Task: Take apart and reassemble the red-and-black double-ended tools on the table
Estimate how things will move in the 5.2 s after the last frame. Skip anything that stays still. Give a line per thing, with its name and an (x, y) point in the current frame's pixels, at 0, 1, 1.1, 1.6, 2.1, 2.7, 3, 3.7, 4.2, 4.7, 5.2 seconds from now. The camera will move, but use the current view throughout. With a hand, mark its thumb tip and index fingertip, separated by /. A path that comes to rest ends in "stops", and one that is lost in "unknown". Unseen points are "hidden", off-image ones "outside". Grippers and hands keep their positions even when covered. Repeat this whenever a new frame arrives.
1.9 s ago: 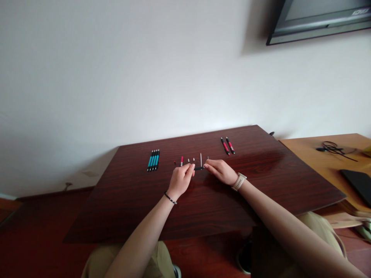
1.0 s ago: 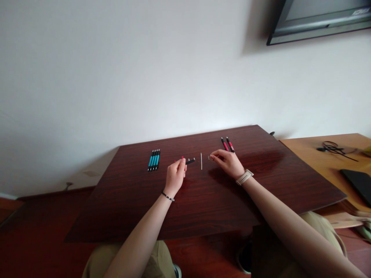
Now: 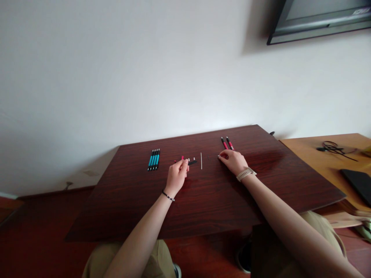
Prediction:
black pen barrel section: (192, 162) (193, 163) (193, 163) (192, 163) (195, 164) (197, 165) (180, 160) (174, 161) (170, 162) stops
left hand: (187, 161)/(187, 172) (188, 161)/(188, 173) (188, 161)/(188, 172) (188, 161)/(189, 171) (190, 163)/(190, 172) (197, 169)/(195, 177) (182, 163)/(178, 172) (171, 162)/(167, 168) (170, 164)/(167, 167) (169, 161)/(166, 166) (197, 182)/(195, 187)
right hand: (220, 157)/(220, 157) (217, 157)/(217, 156) (217, 157)/(217, 156) (214, 157)/(216, 157) (206, 167)/(202, 163) (206, 170)/(199, 161) (207, 167)/(201, 157) (208, 166)/(202, 157) (208, 166)/(202, 157) (210, 162)/(206, 156) (201, 188)/(205, 190)

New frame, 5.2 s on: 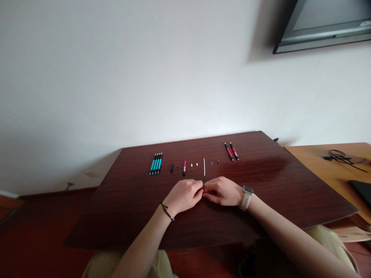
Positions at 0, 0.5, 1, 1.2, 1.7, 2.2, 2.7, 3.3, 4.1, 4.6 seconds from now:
right hand: (205, 196)/(208, 198) (204, 194)/(209, 197) (204, 193)/(209, 196) (204, 193)/(209, 196) (205, 191)/(209, 195) (202, 168)/(199, 168) (193, 165)/(192, 165) (198, 161)/(198, 161) (198, 163)/(197, 163) (203, 174)/(203, 174)

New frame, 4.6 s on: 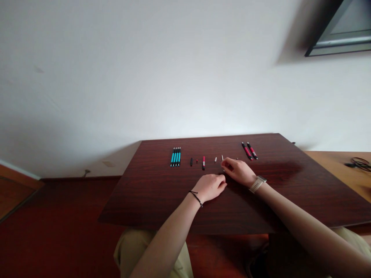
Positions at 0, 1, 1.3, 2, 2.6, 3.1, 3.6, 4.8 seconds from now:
red-and-black pen barrel: (203, 163) (203, 163) (203, 163) (204, 161) (206, 166) (206, 167) (206, 164) (215, 167)
small white cam piece: (216, 160) (216, 160) (216, 160) (216, 160) (216, 160) (216, 160) (216, 160) (224, 162)
left hand: (225, 185)/(222, 186) (224, 182)/(222, 185) (212, 168)/(211, 170) (207, 169)/(209, 166) (203, 169)/(204, 170) (202, 171)/(205, 169) (203, 168)/(206, 166) (212, 170)/(217, 168)
right hand: (223, 167)/(223, 168) (228, 182)/(227, 182) (227, 182)/(226, 183) (227, 182)/(226, 183) (227, 182)/(226, 182) (227, 179)/(227, 180) (226, 162)/(222, 157) (228, 166)/(223, 156)

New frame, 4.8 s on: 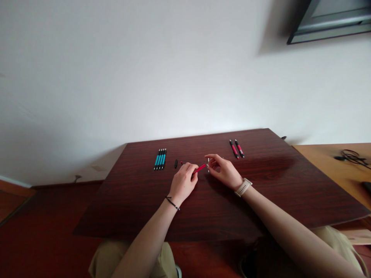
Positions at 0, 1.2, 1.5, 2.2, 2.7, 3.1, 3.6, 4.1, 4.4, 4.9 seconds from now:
white ink refill: (209, 164) (209, 164) (209, 164) (209, 162) (206, 168) (211, 168) (218, 155) (211, 162) (217, 160) (222, 157)
right hand: (211, 168)/(206, 158) (209, 167)/(204, 159) (210, 168)/(204, 160) (210, 168)/(209, 169) (216, 169)/(212, 167) (217, 174)/(215, 172) (217, 156)/(214, 156) (208, 167)/(205, 163) (213, 161)/(203, 168) (219, 154)/(208, 163)

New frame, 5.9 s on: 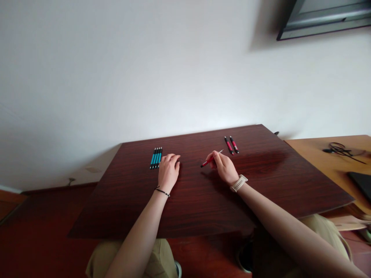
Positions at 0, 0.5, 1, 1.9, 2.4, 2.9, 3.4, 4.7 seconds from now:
white ink refill: (220, 152) (212, 159) (210, 159) (225, 148) (224, 149) stops
left hand: (178, 162)/(182, 157) (179, 162)/(182, 159) (178, 162)/(181, 161) (199, 164)/(198, 164) (199, 166)/(198, 165) (197, 165)/(196, 166) stops
right hand: (215, 153)/(208, 162) (208, 160)/(209, 170) (207, 162)/(209, 170) (222, 145)/(215, 155) (221, 146)/(212, 155) (218, 148)/(209, 156) stops

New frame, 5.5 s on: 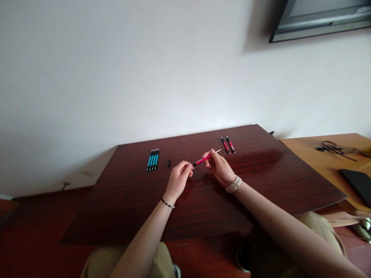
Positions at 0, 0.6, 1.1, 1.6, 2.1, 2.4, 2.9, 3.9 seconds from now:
red-and-black pen barrel: (202, 160) (201, 160) (202, 161) (205, 162) (206, 167) (205, 161) (198, 163) (198, 164)
small red-and-black end cap: (192, 165) (191, 165) (193, 166) (198, 168) (204, 176) (197, 167) hidden hidden
left hand: (192, 165)/(193, 170) (192, 166)/(192, 169) (193, 167)/(193, 170) (198, 171)/(197, 173) (202, 177)/(197, 174) (200, 173)/(197, 170) (194, 169)/(194, 167) (193, 169)/(194, 168)
right hand: (212, 150)/(204, 157) (212, 150)/(205, 158) (212, 150)/(205, 158) (213, 149)/(206, 159) (209, 152)/(206, 164) (214, 149)/(207, 158) (208, 153)/(197, 156) (208, 153)/(199, 162)

